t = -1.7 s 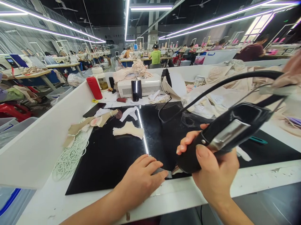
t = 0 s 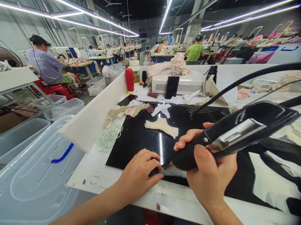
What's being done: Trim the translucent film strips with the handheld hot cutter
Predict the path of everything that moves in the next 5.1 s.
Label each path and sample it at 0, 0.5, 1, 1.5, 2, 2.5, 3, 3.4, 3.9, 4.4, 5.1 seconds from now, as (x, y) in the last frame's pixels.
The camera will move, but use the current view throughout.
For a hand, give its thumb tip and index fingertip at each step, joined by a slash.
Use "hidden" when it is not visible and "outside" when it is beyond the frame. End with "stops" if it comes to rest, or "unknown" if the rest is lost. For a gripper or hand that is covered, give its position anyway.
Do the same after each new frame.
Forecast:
black handheld hot cutter: (233, 134) (231, 139) (225, 138) (224, 140) (229, 142) (253, 133) (242, 132) (235, 130) (236, 131) (235, 141) (247, 142)
translucent shaped film piece: (170, 171) (169, 173) (167, 174) (166, 174) (167, 174) (179, 170) (185, 174) (184, 172) (183, 173) (181, 175) (180, 164)
left hand: (159, 174)/(160, 172) (159, 176)/(160, 176) (156, 179)/(159, 177) (156, 177)/(158, 177) (155, 178)/(160, 175) (167, 174)/(178, 162) (174, 184)/(188, 165) (174, 184)/(186, 162) (173, 186)/(185, 162) (174, 191)/(184, 161) (169, 177)/(174, 168)
right hand: (192, 141)/(205, 127) (188, 145)/(202, 131) (186, 144)/(199, 130) (186, 146)/(198, 132) (190, 147)/(202, 133) (220, 132)/(237, 126) (208, 131)/(225, 124) (203, 131)/(221, 124) (204, 132)/(220, 125) (204, 141)/(216, 130) (217, 138)/(233, 129)

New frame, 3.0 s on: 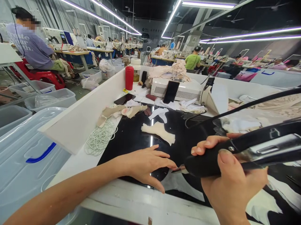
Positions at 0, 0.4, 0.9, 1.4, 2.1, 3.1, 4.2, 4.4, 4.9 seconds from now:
black handheld hot cutter: (247, 150) (239, 147) (240, 149) (241, 160) (253, 162) (243, 146) (241, 153) (249, 161) (251, 168)
translucent shaped film piece: (178, 182) (177, 181) (176, 182) (174, 184) (173, 172) (160, 165) (160, 167) stops
left hand: (166, 193)/(181, 173) (165, 193)/(180, 170) (165, 195)/(179, 170) (165, 200)/(178, 168) (161, 185)/(167, 175) (161, 193)/(168, 166) (162, 194)/(170, 167) stops
right hand: (212, 145)/(228, 138) (206, 144)/(223, 138) (207, 145)/(223, 139) (209, 156)/(219, 145) (223, 155)/(236, 145) (201, 143)/(217, 140) (200, 149)/(214, 144) (206, 156)/(217, 148) (204, 162)/(215, 154)

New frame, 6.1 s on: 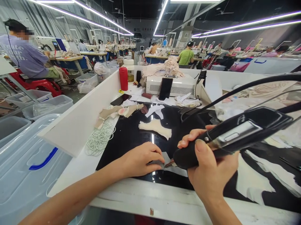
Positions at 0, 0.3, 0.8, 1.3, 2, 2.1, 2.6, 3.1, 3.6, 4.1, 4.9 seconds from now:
black handheld hot cutter: (230, 136) (235, 139) (239, 131) (235, 137) (229, 140) (242, 138) (253, 135) (265, 136) (257, 135) (250, 122) (283, 123)
translucent shaped film piece: (168, 163) (169, 164) (168, 158) (167, 158) (166, 159) (167, 161) (171, 162) (172, 162) (172, 162) (163, 162) (157, 153)
left hand: (161, 169)/(165, 166) (161, 168)/(166, 166) (161, 171)/(169, 167) (161, 176)/(169, 171) (163, 180)/(167, 173) (164, 180)/(164, 173) (167, 184)/(174, 171) (166, 184)/(173, 171) (166, 175)/(172, 167) (156, 156)/(158, 156) (157, 144)/(154, 144)
right hand: (193, 137)/(208, 131) (196, 140)/(211, 134) (202, 131)/(219, 128) (196, 137)/(211, 131) (193, 141)/(206, 134) (202, 139)/(218, 133) (213, 134)/(232, 132) (222, 133)/(243, 133) (220, 132)/(238, 131) (231, 128)/(230, 136) (165, 147)/(164, 152)

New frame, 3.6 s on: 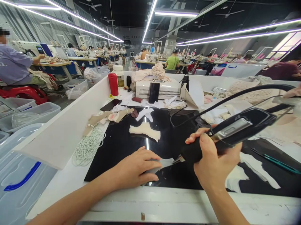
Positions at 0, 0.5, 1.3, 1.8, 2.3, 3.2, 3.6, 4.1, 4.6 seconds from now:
black handheld hot cutter: (230, 131) (226, 120) (257, 120) stops
translucent shaped film piece: (163, 164) (154, 164) (149, 156) (147, 130) (145, 129) hidden hidden hidden hidden
left hand: (157, 177)/(163, 168) (148, 159)/(149, 159) (148, 147)/(146, 147) (144, 131)/(142, 125) (145, 129)/(143, 125) (162, 149)/(163, 153) (194, 174)/(197, 176) (204, 180)/(204, 177) (203, 180)/(205, 177)
right hand: (199, 131)/(214, 129) (207, 127)/(209, 134) (156, 149)/(155, 155) (151, 132)/(150, 136) (151, 128)/(149, 134) (218, 173)/(212, 175) (215, 174)/(209, 177) (219, 176)/(212, 178) (232, 141)/(228, 142)

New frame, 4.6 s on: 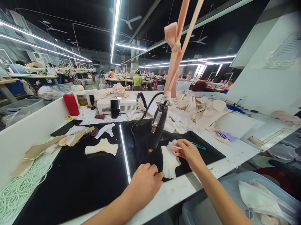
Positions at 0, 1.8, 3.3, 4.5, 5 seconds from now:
translucent shaped film piece: (173, 147) (124, 187) (116, 179) (120, 173) (120, 173)
left hand: (160, 180)/(162, 177) (122, 178)/(118, 180) (108, 181)/(116, 180) (114, 182)/(119, 177) (114, 181)/(118, 178)
right hand: (174, 139)/(173, 141) (137, 182)/(136, 179) (128, 188)/(120, 187) (175, 148)/(177, 145) (176, 148)/(178, 144)

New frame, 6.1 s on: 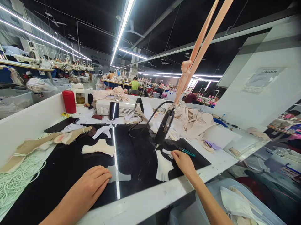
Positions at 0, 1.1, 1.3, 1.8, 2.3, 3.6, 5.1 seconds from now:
narrow translucent film strip: hidden hidden hidden (180, 151) (184, 149) (121, 183) (118, 189)
left hand: (108, 180)/(112, 178) (108, 180)/(113, 179) (108, 181)/(112, 179) (108, 180)/(112, 178) (108, 179)/(113, 178) (124, 184)/(120, 193) (106, 173)/(94, 191)
right hand: (168, 154)/(170, 151) (168, 154)/(170, 152) (168, 153)/(170, 151) (179, 146)/(181, 145) (184, 143)/(183, 143) (121, 188)/(120, 196) (136, 189)/(142, 206)

